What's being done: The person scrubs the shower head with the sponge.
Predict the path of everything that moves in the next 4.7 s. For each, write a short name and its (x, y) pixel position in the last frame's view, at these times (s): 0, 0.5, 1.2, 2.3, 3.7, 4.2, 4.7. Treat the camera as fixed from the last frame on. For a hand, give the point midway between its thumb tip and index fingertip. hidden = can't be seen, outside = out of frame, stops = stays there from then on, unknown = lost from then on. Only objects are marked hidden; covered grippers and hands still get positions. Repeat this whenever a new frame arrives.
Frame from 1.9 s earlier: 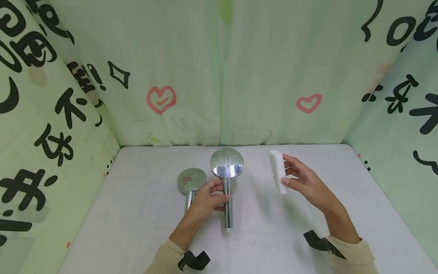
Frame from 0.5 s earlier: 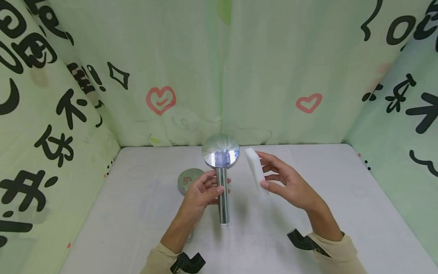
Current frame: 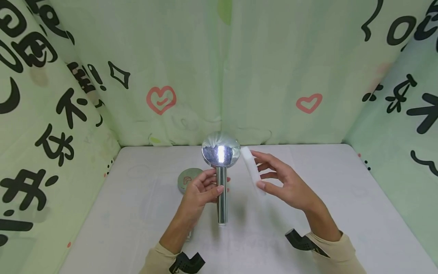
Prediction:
large chrome shower head: (221, 167) (223, 168) (225, 169) (227, 173) (223, 178) (225, 169) (229, 172)
white sponge block: (252, 169) (251, 159) (244, 155) (233, 152) (230, 165) (238, 150) (235, 141)
right hand: (259, 168) (258, 162) (251, 156) (240, 155) (238, 165) (245, 152) (243, 143)

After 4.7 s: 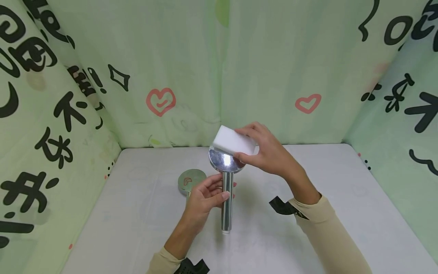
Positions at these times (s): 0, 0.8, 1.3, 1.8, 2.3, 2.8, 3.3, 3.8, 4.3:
large chrome shower head: (228, 173) (220, 169) (219, 166) (224, 171) (225, 170) (219, 168) (220, 175) (223, 170) (224, 169)
white sponge block: (234, 142) (226, 155) (233, 149) (234, 142) (229, 143) (227, 154) (224, 161) (222, 155) (225, 147)
left hand: (234, 183) (228, 174) (227, 176) (231, 182) (232, 182) (227, 177) (226, 176) (230, 178) (232, 182)
right hand: (241, 144) (234, 157) (242, 153) (242, 143) (237, 147) (235, 156) (233, 163) (230, 158) (234, 150)

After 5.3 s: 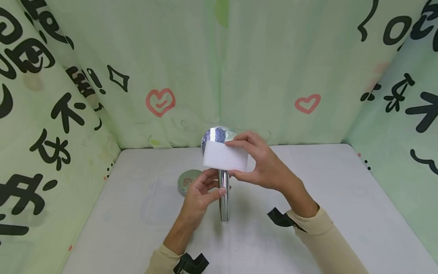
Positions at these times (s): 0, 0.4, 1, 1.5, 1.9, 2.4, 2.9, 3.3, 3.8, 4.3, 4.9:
large chrome shower head: (222, 171) (223, 177) (222, 172) (217, 164) (217, 162) (216, 159) (214, 160) (217, 161) (217, 162) (218, 163) (216, 160)
white sponge block: (225, 157) (220, 162) (228, 144) (234, 145) (232, 146) (229, 149) (233, 146) (238, 144) (242, 141) (246, 136) (239, 148)
left hand: (230, 178) (230, 178) (230, 183) (226, 176) (226, 172) (225, 169) (226, 171) (228, 171) (227, 172) (228, 173) (226, 170)
right hand: (234, 159) (231, 163) (237, 147) (243, 146) (241, 150) (237, 154) (238, 151) (241, 149) (245, 143) (250, 139) (244, 151)

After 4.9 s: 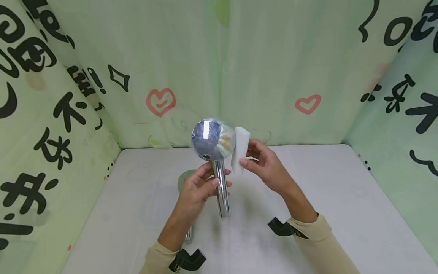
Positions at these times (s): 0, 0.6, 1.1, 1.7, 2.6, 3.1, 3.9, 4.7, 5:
large chrome shower head: (217, 160) (219, 165) (223, 172) (229, 178) (222, 169) (222, 171) (228, 179) (231, 182) (232, 182)
white sponge block: (240, 148) (243, 144) (246, 138) (249, 136) (242, 154) (245, 147) (247, 138) (243, 134) (240, 133)
left hand: (226, 170) (227, 173) (231, 182) (235, 188) (232, 178) (230, 180) (235, 191) (239, 193) (239, 192)
right hand: (245, 152) (247, 146) (254, 139) (258, 138) (250, 152) (252, 146) (255, 138) (255, 136) (251, 136)

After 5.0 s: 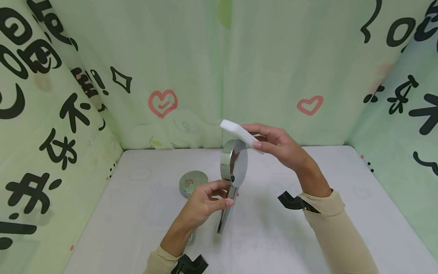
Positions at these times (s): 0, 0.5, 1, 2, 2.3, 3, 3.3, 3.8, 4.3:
large chrome shower head: (233, 183) (233, 183) (232, 180) (231, 180) (229, 177) (225, 175) (223, 173) (220, 180) (220, 183)
white sponge block: (241, 135) (239, 137) (240, 144) (238, 139) (238, 139) (234, 147) (231, 152) (228, 161) (227, 166)
left hand: (240, 194) (240, 192) (237, 189) (237, 189) (236, 187) (232, 183) (230, 181) (228, 175) (226, 175)
right hand: (252, 137) (250, 139) (248, 147) (245, 142) (246, 142) (242, 150) (240, 156) (238, 163) (235, 166)

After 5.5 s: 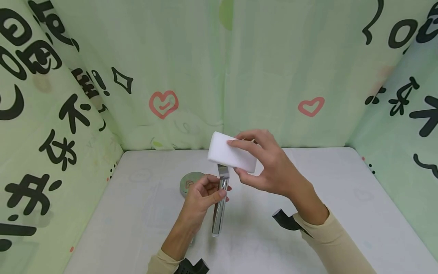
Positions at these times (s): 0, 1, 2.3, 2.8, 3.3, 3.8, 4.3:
large chrome shower head: (223, 177) (228, 183) (233, 186) (223, 178) (216, 170) (211, 165) (205, 163)
white sponge block: (232, 152) (243, 143) (246, 148) (238, 153) (234, 154) (233, 156) (228, 171)
left hand: (231, 185) (236, 192) (238, 193) (233, 184) (226, 175) (218, 169) (215, 168)
right hand: (241, 156) (250, 144) (251, 150) (245, 157) (243, 158) (240, 160) (236, 173)

